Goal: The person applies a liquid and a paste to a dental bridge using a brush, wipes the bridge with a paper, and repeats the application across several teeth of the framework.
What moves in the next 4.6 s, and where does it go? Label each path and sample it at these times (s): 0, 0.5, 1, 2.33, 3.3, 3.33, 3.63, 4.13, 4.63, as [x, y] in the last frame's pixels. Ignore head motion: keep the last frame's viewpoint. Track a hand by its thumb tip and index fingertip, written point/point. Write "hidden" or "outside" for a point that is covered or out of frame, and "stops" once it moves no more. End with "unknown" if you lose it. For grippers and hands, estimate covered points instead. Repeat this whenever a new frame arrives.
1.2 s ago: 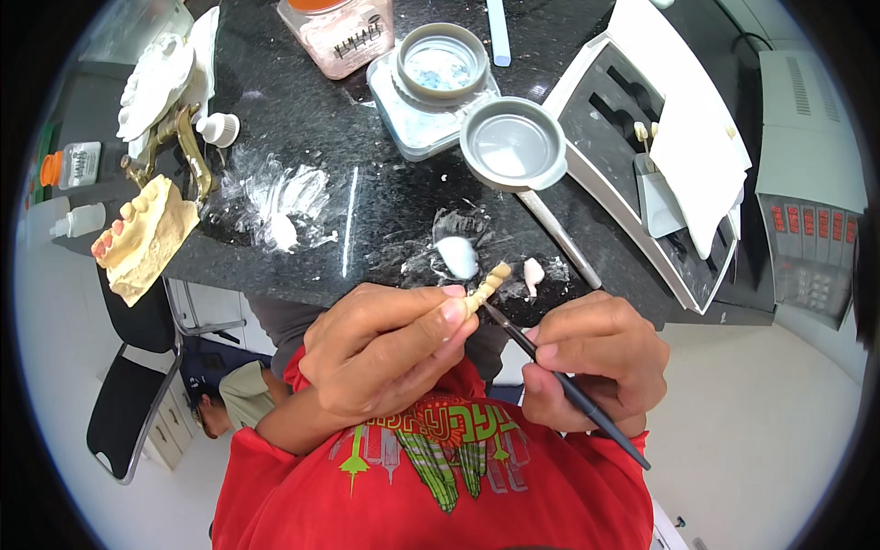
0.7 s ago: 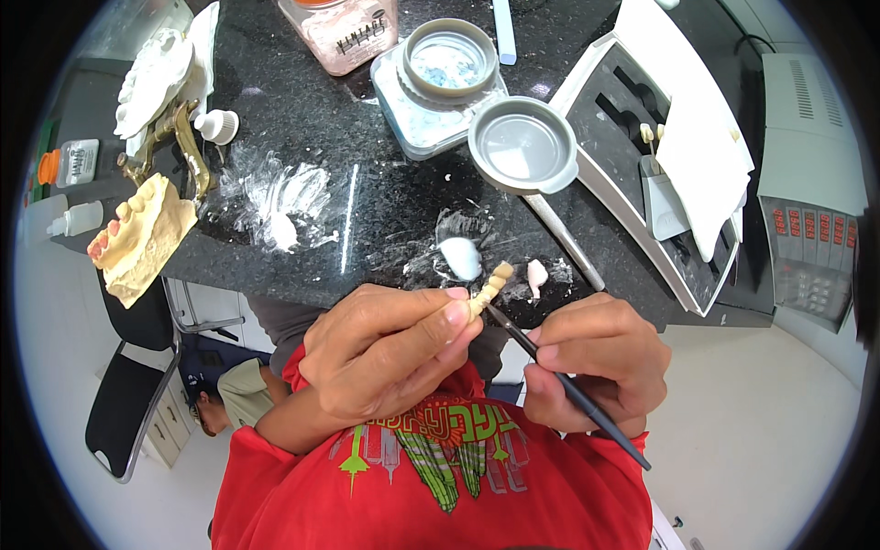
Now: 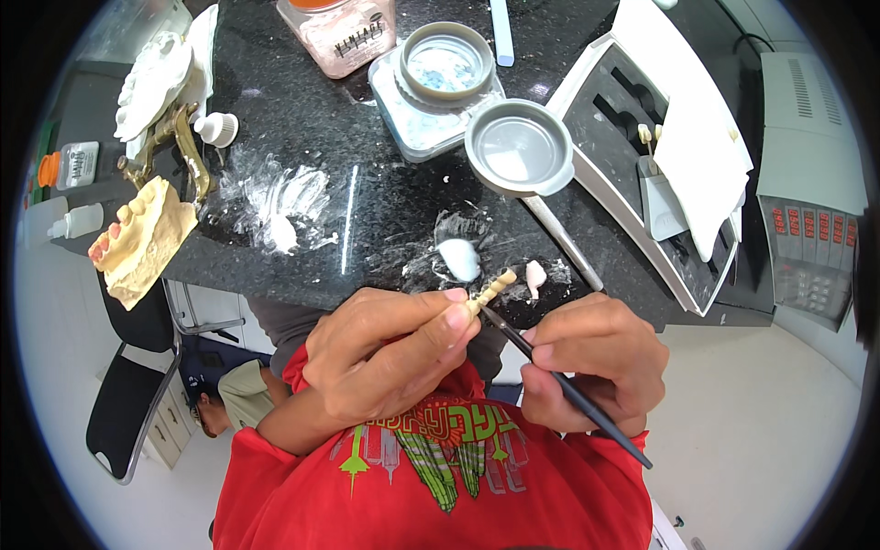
dark-handled brush: [568, 385] [614, 373] [607, 376] [564, 385] [599, 387] [607, 377] [617, 369] [611, 370] [564, 391]
right hand: [512, 363]/[537, 350] [568, 339]/[593, 330] [557, 342]/[587, 332] [511, 358]/[531, 348] [542, 358]/[569, 345] [551, 357]/[581, 344] [572, 330]/[588, 321] [568, 334]/[588, 325] [509, 361]/[536, 348]

